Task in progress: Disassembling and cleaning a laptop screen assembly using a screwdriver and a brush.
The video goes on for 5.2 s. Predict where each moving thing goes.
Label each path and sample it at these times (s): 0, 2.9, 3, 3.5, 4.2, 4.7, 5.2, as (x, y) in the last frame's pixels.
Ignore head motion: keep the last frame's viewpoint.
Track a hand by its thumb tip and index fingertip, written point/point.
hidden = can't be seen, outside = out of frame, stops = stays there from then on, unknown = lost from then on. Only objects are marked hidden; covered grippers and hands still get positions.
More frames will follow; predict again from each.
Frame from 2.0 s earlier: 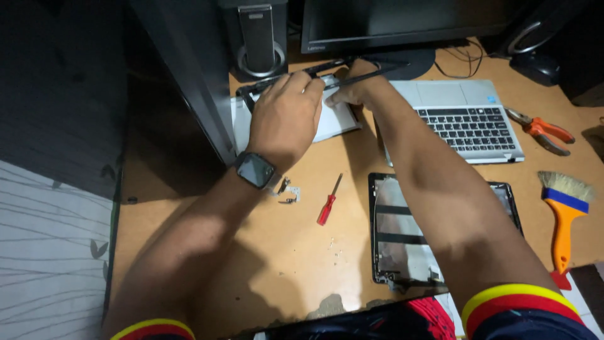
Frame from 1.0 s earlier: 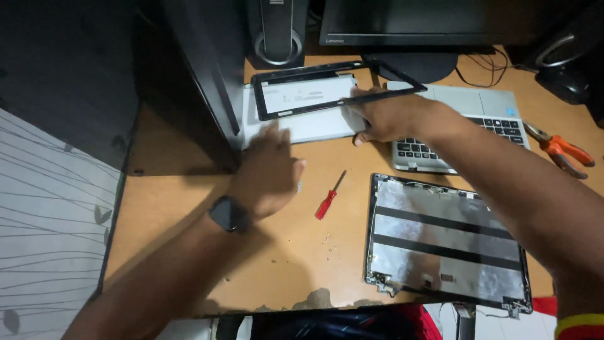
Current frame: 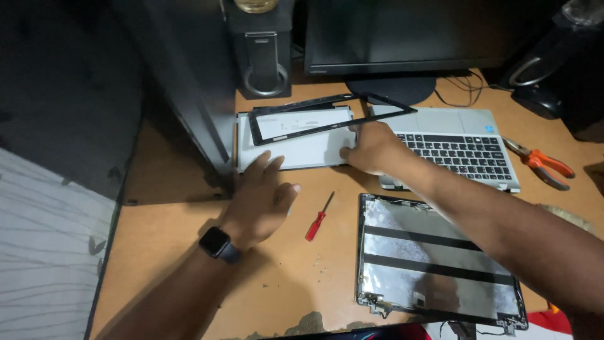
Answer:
laptop LCD panel: (296, 142) (555, 252) (562, 244) (495, 246) (454, 224) (497, 193) (441, 159)
orange-handled paintbrush: (564, 213) (564, 213) (564, 213) (564, 213) (564, 213) (588, 227) outside
left hand: (298, 186)/(281, 160) (428, 199)/(458, 188) (435, 187)/(454, 185) (422, 152)/(407, 178) (370, 131)/(369, 140) (397, 143)/(414, 136) (384, 136)/(397, 125)
right hand: (345, 153)/(357, 139) outside outside (544, 276)/(546, 289) (569, 260)/(558, 261) outside/(596, 244) (550, 234)/(572, 227)

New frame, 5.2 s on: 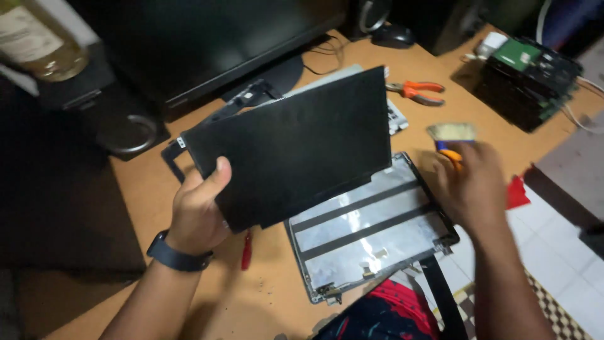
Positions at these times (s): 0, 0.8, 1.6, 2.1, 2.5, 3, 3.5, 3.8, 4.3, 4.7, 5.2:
laptop LCD panel: (297, 149) (281, 145) (248, 135) (265, 124) (268, 149) (262, 146) (264, 147) (250, 140) (239, 131) (222, 129) (224, 133)
orange-handled paintbrush: (453, 154) (452, 144) (289, 244) (198, 214) (338, 72) (252, 130) (341, 81) (285, 156) (271, 202) (328, 138) (373, 120)
left hand: (226, 158)/(246, 135) (203, 152)/(245, 130) (178, 163)/(214, 144) (209, 160)/(239, 149) (202, 156)/(232, 144) (209, 159)/(233, 149) (207, 155)/(234, 154) (190, 150)/(219, 158) (182, 149)/(215, 143) (155, 149)/(195, 162) (155, 130)/(176, 134)
right hand: (434, 159)/(448, 143) (484, 160)/(481, 132) (341, 238)/(337, 222) (323, 160)/(305, 154) (390, 58)/(386, 64) (332, 101)/(326, 97) (386, 61)/(372, 68) (353, 138)/(339, 143) (299, 215)/(304, 215) (357, 123)/(346, 130) (402, 126)/(389, 115)

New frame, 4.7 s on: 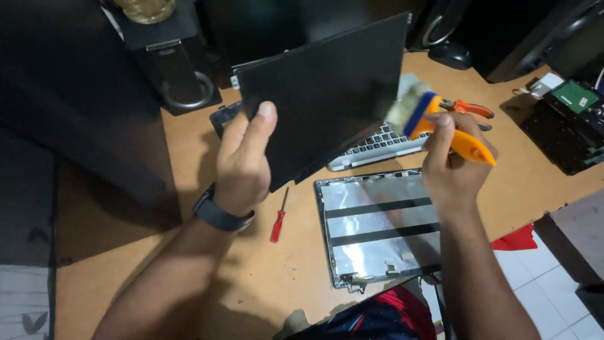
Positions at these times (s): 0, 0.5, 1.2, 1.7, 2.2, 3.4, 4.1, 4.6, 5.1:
laptop LCD panel: (323, 99) (309, 106) (281, 95) (388, 176) (379, 114) (370, 132) stops
orange-handled paintbrush: (439, 125) (478, 119) (489, 168) (475, 173) stops
left hand: (259, 104)/(285, 125) (249, 88)/(264, 97) (214, 79)/(240, 78) (313, 140)/(335, 141) (305, 137)/(302, 112) (313, 241)/(337, 249) (314, 244)/(322, 249) (310, 239)/(325, 244) (316, 228)/(312, 234)
right hand: (437, 123)/(418, 128) (477, 135)/(463, 123) (466, 197)/(487, 167) (468, 173)/(455, 158) (450, 107)/(440, 97) (401, 279)/(383, 252) (348, 264)/(336, 249) (344, 244)/(336, 226) (336, 240)/(333, 227)

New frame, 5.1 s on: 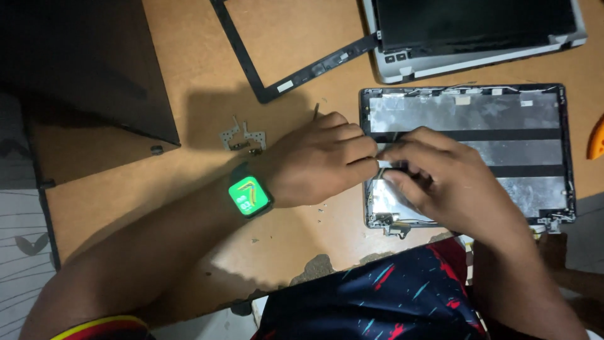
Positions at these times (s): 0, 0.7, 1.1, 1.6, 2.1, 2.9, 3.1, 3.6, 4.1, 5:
thin webcam cable: hidden (468, 130) (455, 134) (445, 135) (441, 136) (435, 130) (435, 129) (438, 133) (426, 128) (422, 128)
left hand: (364, 162)/(357, 169) (345, 205)/(328, 212) (342, 196)/(335, 200) (339, 193)/(334, 195) (339, 188)/(318, 203) (346, 199)/(335, 208) (349, 197)/(342, 200) (347, 190)/(346, 195) (344, 192)/(349, 193) (340, 185)/(344, 192)
right hand: (388, 179)/(386, 161) (406, 199)/(395, 171) (391, 192)/(386, 175) (390, 184)/(380, 170) (399, 196)/(383, 174) (382, 182)/(377, 171) (382, 178)/(377, 170) (388, 180)/(376, 165) (383, 167)/(369, 155) (376, 171)/(378, 159)

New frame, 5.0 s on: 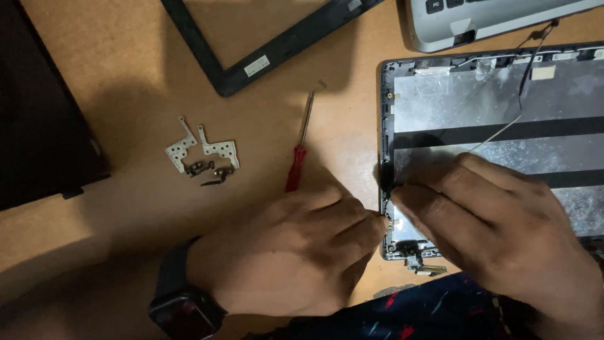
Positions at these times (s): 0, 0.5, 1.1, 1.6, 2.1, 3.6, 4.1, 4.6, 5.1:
thin webcam cable: (481, 144) (478, 142) (495, 142) (484, 141) (479, 140) (492, 104) (497, 100) (491, 103) (479, 93)
left hand: (349, 238)/(354, 242) (350, 244)/(349, 244) (347, 241)/(332, 239) (346, 242)/(340, 242) (368, 238)/(349, 219) (356, 209)/(374, 194) (355, 211)/(361, 206) (354, 208)/(361, 205) (365, 209)/(362, 202)
right hand: (401, 205)/(405, 187) (393, 201)/(401, 183) (403, 207)/(403, 190) (393, 201)/(400, 188) (408, 200)/(403, 179) (407, 184)/(401, 162) (402, 166)/(407, 150) (401, 159)/(405, 152) (390, 158)/(396, 149)

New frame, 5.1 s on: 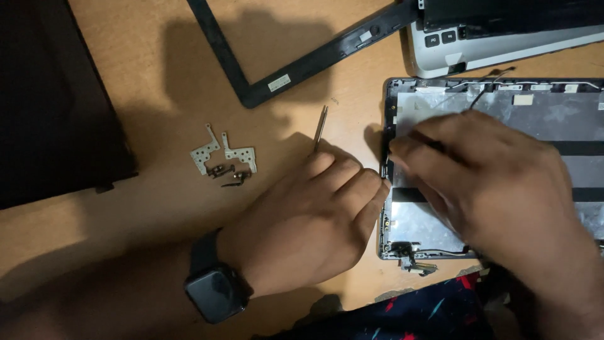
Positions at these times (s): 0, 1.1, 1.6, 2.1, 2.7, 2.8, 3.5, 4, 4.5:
thin webcam cable: (474, 104) (396, 130) (394, 132) (396, 118) (395, 120) (395, 119) (393, 111) (399, 98) (409, 93)
left hand: (373, 201)/(368, 196) (376, 198)/(380, 156) (374, 194)/(383, 153) (376, 204)/(386, 154) (376, 197)/(381, 157) (374, 191)/(379, 157) (374, 196)/(380, 156) (350, 154)/(389, 120) (371, 139)/(392, 117)
right hand: (394, 158)/(400, 150) (411, 135)/(418, 117) (409, 134)/(422, 125) (416, 117)/(417, 108) (401, 125)/(406, 112) (406, 125)/(411, 113) (410, 110)/(412, 107) (414, 113)/(392, 82) (416, 125)/(416, 91)

